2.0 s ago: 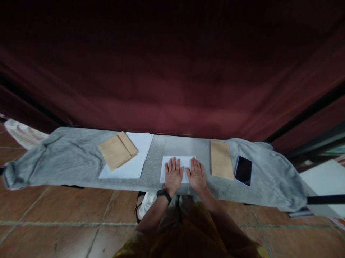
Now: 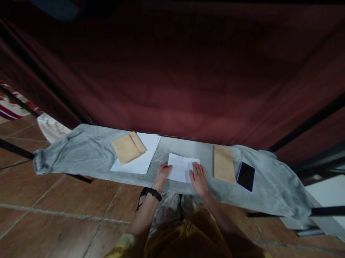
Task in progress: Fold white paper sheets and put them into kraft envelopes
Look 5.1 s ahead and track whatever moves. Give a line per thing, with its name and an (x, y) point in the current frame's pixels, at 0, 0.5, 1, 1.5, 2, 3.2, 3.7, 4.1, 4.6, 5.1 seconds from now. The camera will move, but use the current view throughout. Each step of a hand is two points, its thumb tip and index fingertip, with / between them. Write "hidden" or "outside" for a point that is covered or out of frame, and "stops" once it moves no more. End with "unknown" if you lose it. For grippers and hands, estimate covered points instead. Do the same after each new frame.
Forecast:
folded white paper sheet: (183, 168) (192, 154) (183, 166) (183, 170) stops
left hand: (175, 165)/(172, 167) (169, 161)/(171, 162) (170, 168)/(167, 157) (171, 171)/(172, 161) (177, 173)/(177, 163) (183, 173)/(183, 164) (184, 174)/(185, 166) (182, 172)/(183, 164) (170, 172)/(168, 163) (174, 176)/(174, 167)
right hand: (190, 174)/(191, 165) (199, 158)/(192, 155) (197, 174)/(199, 170) (202, 180)/(204, 173) (186, 175)/(185, 167) (186, 169)/(186, 162) (187, 174)/(186, 166) (186, 173)/(186, 165) (185, 173)/(186, 164) (183, 174)/(183, 166)

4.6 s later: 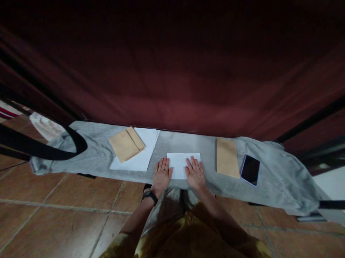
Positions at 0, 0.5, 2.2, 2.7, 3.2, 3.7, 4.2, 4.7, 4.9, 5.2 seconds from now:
folded white paper sheet: (183, 166) (182, 165) (183, 165) (184, 165) (171, 164) (184, 165) stops
left hand: (171, 169)/(169, 159) (175, 173)/(175, 163) (182, 176)/(184, 166) (182, 176)/(184, 166) (182, 175)/(186, 167) (184, 169)/(186, 160) (176, 163)/(174, 154) (193, 174)/(192, 163) (191, 176)/(192, 164) (190, 177)/(192, 166)

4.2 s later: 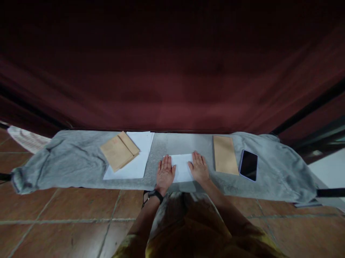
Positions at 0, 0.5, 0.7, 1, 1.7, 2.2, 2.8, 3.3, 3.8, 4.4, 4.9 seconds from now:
left hand: (173, 166)/(170, 157) (192, 176)/(190, 164) (190, 178)/(190, 165) (189, 179)/(191, 167) (174, 176)/(172, 164) (173, 180)/(172, 169) (167, 183)/(175, 175) (184, 167)/(183, 158) (180, 164)/(178, 154) (175, 167)/(170, 158) (179, 180)/(179, 167)
right hand: (190, 163)/(192, 154) (193, 164)/(195, 155) (189, 165)/(190, 157) (184, 173)/(184, 163) (190, 174)/(192, 163) (198, 174)/(198, 164) (190, 175)/(189, 165) (184, 170)/(182, 161) (185, 165)/(186, 156) (192, 166)/(196, 156) (185, 179)/(186, 167)

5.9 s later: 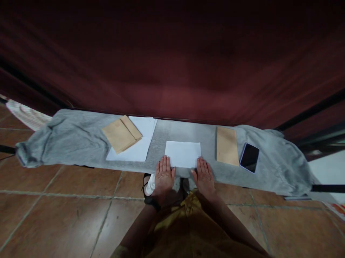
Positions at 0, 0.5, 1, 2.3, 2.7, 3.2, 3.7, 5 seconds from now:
left hand: (172, 169)/(169, 158) (173, 167)/(169, 156) (182, 167)/(185, 155) (182, 159)/(181, 149) (180, 155)/(181, 145) (174, 153)/(172, 144) stops
right hand: (193, 172)/(198, 160) (195, 171)/(199, 159) (183, 165)/(185, 155) (186, 159)/(188, 150) (182, 154)/(184, 146) (189, 153)/(192, 144) (193, 152)/(196, 145) (194, 153)/(198, 145)

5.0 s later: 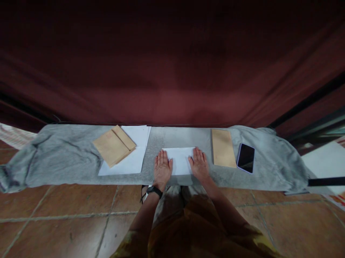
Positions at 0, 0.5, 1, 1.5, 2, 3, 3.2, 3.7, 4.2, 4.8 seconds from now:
left hand: (170, 161)/(165, 152) (169, 167)/(164, 157) (176, 176)/(176, 164) (171, 177)/(167, 165) (194, 172)/(189, 160) (170, 166)/(167, 155) (168, 167)/(167, 156) (171, 166)/(167, 155) (170, 165)/(166, 155) (178, 181)/(179, 170)
right hand: (190, 159)/(194, 150) (190, 166)/(193, 156) (183, 179)/(184, 166) (191, 178)/(193, 166) (194, 177)/(195, 167) (178, 169)/(181, 158) (171, 165)/(173, 155) (185, 160)/(188, 149) (199, 164)/(203, 154) (186, 184)/(186, 171)

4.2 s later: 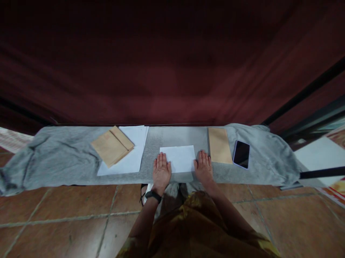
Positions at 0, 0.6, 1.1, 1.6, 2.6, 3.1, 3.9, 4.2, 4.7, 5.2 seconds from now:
left hand: (168, 164)/(164, 154) (176, 179)/(177, 168) (169, 178)/(166, 166) (194, 166)/(189, 155) (175, 160)/(174, 150) (175, 162)/(171, 152) (186, 178)/(184, 165) (184, 178)/(180, 164) (167, 173)/(163, 162) (162, 163)/(161, 161)
right hand: (196, 162)/(200, 152) (184, 181)/(183, 168) (192, 179)/(192, 167) (192, 179)/(192, 168) (177, 158)/(177, 150) (186, 161)/(189, 151) (190, 164)/(192, 154) (190, 164)/(192, 154) (191, 164)/(192, 154) (192, 167)/(192, 158)

